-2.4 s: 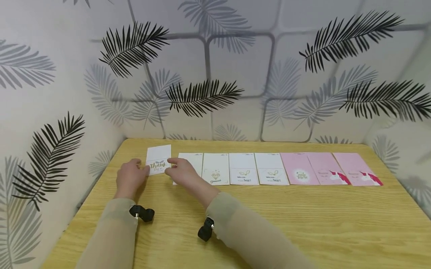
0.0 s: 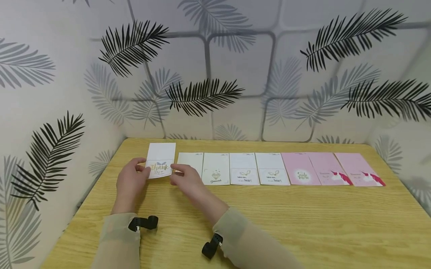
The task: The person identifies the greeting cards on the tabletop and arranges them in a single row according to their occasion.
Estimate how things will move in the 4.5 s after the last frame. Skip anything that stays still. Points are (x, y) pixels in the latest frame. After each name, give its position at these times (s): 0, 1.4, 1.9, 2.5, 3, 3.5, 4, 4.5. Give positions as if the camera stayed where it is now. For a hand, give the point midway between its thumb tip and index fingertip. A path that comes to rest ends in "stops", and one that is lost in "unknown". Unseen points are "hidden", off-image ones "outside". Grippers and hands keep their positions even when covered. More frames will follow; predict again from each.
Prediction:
left hand: (154, 161) (155, 168) stops
right hand: (175, 168) (172, 174) (172, 174) (168, 176) (167, 178) (168, 176) (184, 168) (210, 162)

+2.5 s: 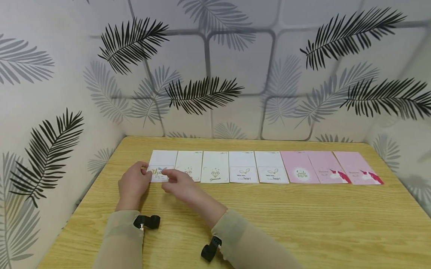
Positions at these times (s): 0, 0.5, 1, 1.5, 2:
right hand: (167, 174) (166, 176) (167, 175) (184, 167) (209, 160)

